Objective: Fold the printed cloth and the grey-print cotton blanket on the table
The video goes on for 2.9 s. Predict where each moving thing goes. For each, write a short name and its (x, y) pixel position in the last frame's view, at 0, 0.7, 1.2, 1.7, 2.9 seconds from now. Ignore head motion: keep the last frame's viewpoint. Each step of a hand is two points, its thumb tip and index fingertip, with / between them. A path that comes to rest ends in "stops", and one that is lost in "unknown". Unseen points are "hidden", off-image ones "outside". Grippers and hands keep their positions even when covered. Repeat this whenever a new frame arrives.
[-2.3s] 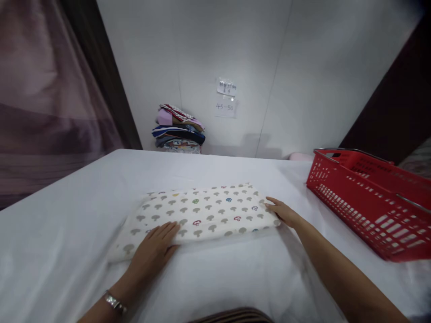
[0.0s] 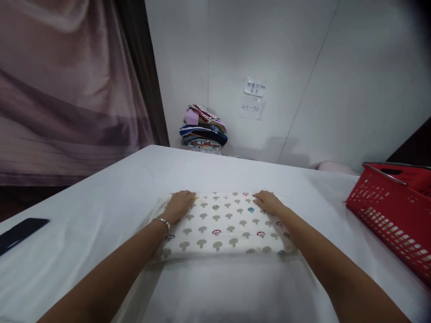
left hand: (194, 198)/(196, 196) (197, 196)/(193, 197) (196, 191)/(191, 194) (192, 191)/(190, 196) (188, 210)/(183, 197)
right hand: (255, 200)/(253, 197) (257, 197)/(258, 199) (254, 191)/(254, 193) (259, 191)/(261, 195) (253, 208)/(252, 198)

